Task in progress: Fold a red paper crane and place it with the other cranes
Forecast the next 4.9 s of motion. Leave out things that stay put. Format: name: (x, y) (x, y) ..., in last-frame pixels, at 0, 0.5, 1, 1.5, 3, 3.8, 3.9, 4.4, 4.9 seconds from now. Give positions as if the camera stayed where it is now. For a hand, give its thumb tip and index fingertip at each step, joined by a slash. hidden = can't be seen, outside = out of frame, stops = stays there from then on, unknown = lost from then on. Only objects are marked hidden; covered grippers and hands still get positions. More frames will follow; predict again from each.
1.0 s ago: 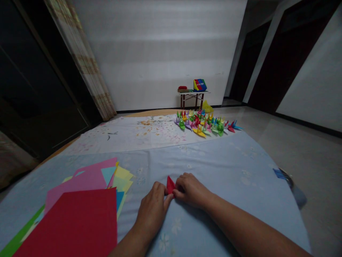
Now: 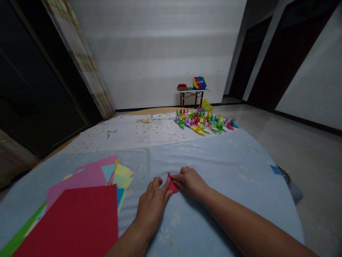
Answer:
red folded paper crane: (172, 185) (171, 183) (171, 181) (170, 181) (172, 182) (172, 174) (171, 175) (173, 175) (169, 177)
left hand: (169, 192)/(171, 181) (170, 189)/(167, 175) (171, 198)/(177, 192) (178, 206)/(177, 190) (172, 191)/(169, 190) (164, 174)/(161, 171) (164, 174)/(161, 171) (170, 179)/(169, 173) (173, 181)/(171, 173)
right hand: (174, 183)/(172, 181) (174, 179)/(171, 175) (174, 177)/(171, 174) (174, 184)/(167, 177) (175, 185)/(176, 181) (177, 178)/(178, 178) (178, 179)/(178, 178) (180, 176)/(179, 176) (175, 178)/(175, 177)

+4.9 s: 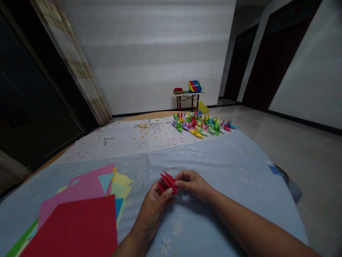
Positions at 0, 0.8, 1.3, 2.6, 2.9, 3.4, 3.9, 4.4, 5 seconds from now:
left hand: (173, 188)/(171, 179) (172, 188)/(170, 181) (172, 188)/(168, 178) (175, 190)/(173, 188) (174, 190)/(171, 187) (171, 189)/(168, 183) (172, 188)/(172, 189) (172, 192)/(172, 185) (170, 195)/(175, 187)
right hand: (175, 184)/(176, 183) (173, 195)/(174, 185) (175, 185)/(173, 180) (174, 188)/(176, 186) (173, 187)/(175, 185) (172, 190)/(176, 187) (173, 189)/(175, 191) (178, 178)/(177, 176) (176, 180)/(178, 178)

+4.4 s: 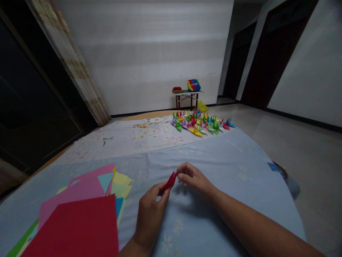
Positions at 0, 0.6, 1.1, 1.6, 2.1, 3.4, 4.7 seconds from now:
red folded paper crane: (169, 183) (171, 184) (171, 183) (173, 183) (173, 183) (174, 190) (177, 190)
left hand: (171, 190)/(172, 184) (170, 194)/(174, 185) (168, 193)/(173, 187) (170, 193)/(174, 187) (170, 194)/(174, 188) (177, 193)/(178, 194) (181, 195)/(179, 196)
right hand: (177, 177)/(177, 175) (176, 178)/(177, 177) (176, 178)/(177, 177) (178, 178)/(178, 178) (181, 172)/(180, 176) (182, 183)/(180, 184) (178, 176)/(180, 187)

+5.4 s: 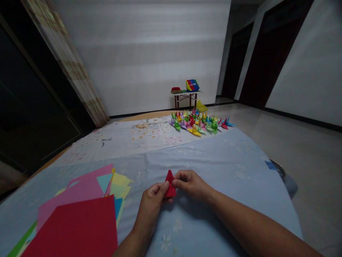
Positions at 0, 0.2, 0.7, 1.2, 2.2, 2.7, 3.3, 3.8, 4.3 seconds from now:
left hand: (169, 183)/(172, 188) (167, 182)/(170, 187) (178, 201)/(179, 189) (188, 212)/(181, 193) (189, 219)/(181, 194) (172, 197)/(170, 187) (172, 197)/(170, 189) (171, 188)/(169, 181) (173, 190)/(171, 177)
right hand: (171, 183)/(175, 186) (170, 183)/(172, 185) (178, 186)/(178, 188) (178, 189)/(171, 186) (179, 181)/(175, 172) (177, 184)/(180, 184) (177, 187)/(178, 186) (175, 182)/(177, 182) (175, 182)/(177, 181)

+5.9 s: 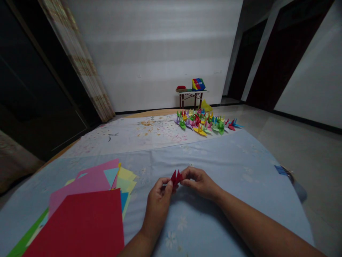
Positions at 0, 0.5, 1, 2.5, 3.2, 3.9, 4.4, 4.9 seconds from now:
left hand: (173, 182)/(174, 181) (171, 180)/(172, 179) (179, 187)/(179, 183) (178, 186)/(175, 176) (174, 182)/(173, 180) (173, 181)/(173, 180) (174, 182)/(174, 180) (176, 183)/(175, 181)

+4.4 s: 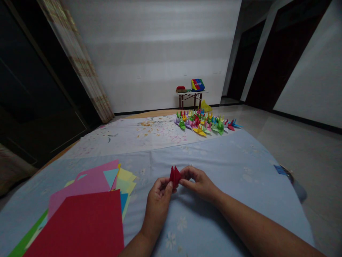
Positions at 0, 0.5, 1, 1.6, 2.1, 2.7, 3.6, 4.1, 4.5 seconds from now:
red folded paper crane: (175, 178) (175, 176) (172, 178) (174, 179) (175, 180) (175, 186) (171, 186) (173, 192) (175, 189)
left hand: (173, 182)/(174, 181) (176, 184)/(174, 182) (176, 185)/(175, 179) (177, 186)/(177, 181) (178, 186)/(178, 180) (173, 181)/(176, 187) (168, 185)/(169, 179) (175, 212)/(177, 196) (177, 204)/(179, 193)
right hand: (180, 182)/(179, 179) (180, 181)/(180, 180) (180, 183)/(178, 184) (180, 185)/(180, 178) (183, 185)/(180, 185) (182, 191)/(181, 191) (179, 193)/(171, 192) (182, 194)/(173, 195) (184, 194)/(176, 196)

